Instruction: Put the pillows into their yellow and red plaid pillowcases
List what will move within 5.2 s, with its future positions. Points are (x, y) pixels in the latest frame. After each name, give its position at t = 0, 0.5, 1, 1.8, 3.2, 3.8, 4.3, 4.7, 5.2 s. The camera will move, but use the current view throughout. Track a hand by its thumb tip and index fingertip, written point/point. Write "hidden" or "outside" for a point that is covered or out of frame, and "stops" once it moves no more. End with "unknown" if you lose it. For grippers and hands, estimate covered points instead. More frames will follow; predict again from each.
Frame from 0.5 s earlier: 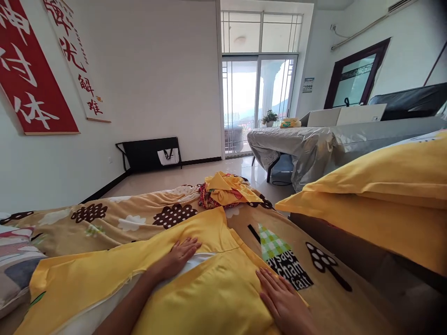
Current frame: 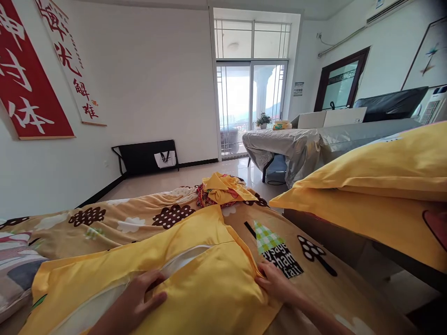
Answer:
yellow zippered pillowcase: (168, 284) (167, 276) (168, 274) (159, 295) (163, 255) (163, 254) (162, 253) (162, 252) (165, 252)
white pillow: (119, 296) (113, 290) (168, 259) (181, 266) hidden (155, 304) (158, 303) (158, 300) (163, 297)
left hand: (170, 290)/(173, 285) (164, 267)/(165, 270) (168, 281)/(164, 284) unknown
right hand: (257, 275)/(260, 279) (243, 219)/(243, 217) (255, 235)/(249, 227) (220, 291)/(230, 271) (268, 267)/(264, 269) (269, 260)/(268, 264) (273, 267)/(267, 265) (269, 258)/(259, 254) (276, 262)/(266, 256)

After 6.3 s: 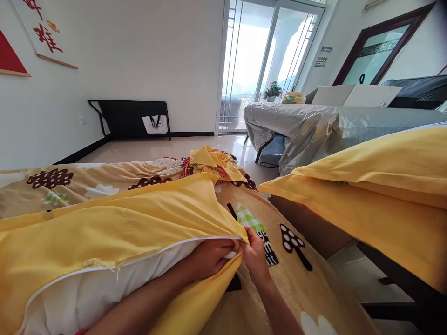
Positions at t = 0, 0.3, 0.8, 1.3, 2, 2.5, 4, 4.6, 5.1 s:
white pillow: (115, 286) (117, 284) (116, 285) (117, 285) (119, 286) (119, 285) (115, 284) (119, 281) (122, 280)
left hand: (232, 259)/(240, 261) (234, 254)/(241, 252) (236, 255)/(234, 263) (229, 240)/(236, 234) (235, 255)/(242, 251) (233, 246)/(234, 250) (232, 243)/(235, 235) (238, 238)/(235, 245) (237, 238)/(234, 247)
right hand: (235, 236)/(235, 232) (236, 235)/(237, 230) (236, 235)/(238, 231) (231, 236)/(236, 231) (236, 237)/(234, 236) (230, 236)/(232, 237) (228, 235)/(224, 231) (242, 229)/(235, 234) (227, 249)/(225, 248)

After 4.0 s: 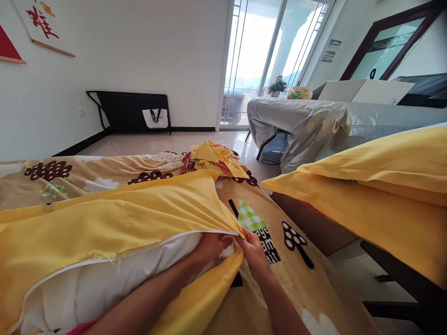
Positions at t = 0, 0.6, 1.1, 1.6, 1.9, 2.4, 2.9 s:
yellow zippered pillowcase: (122, 233) (122, 231) (122, 227) (110, 220) (93, 228) (117, 316) (122, 280)
white pillow: (115, 279) (119, 276) (122, 274) (120, 262) (110, 264) (100, 261) (128, 240)
left hand: (234, 240)/(237, 232) (240, 236)/(237, 242) (239, 235)/(236, 244) (220, 262)/(221, 256) (199, 304)/(192, 296) (157, 284)/(157, 283) (97, 282)/(92, 289)
right hand: (231, 232)/(226, 228) (244, 226)/(237, 231) (229, 246)/(226, 244) (244, 228)/(245, 226) (248, 233)/(247, 233) (256, 249)/(251, 243) (261, 250)/(253, 241)

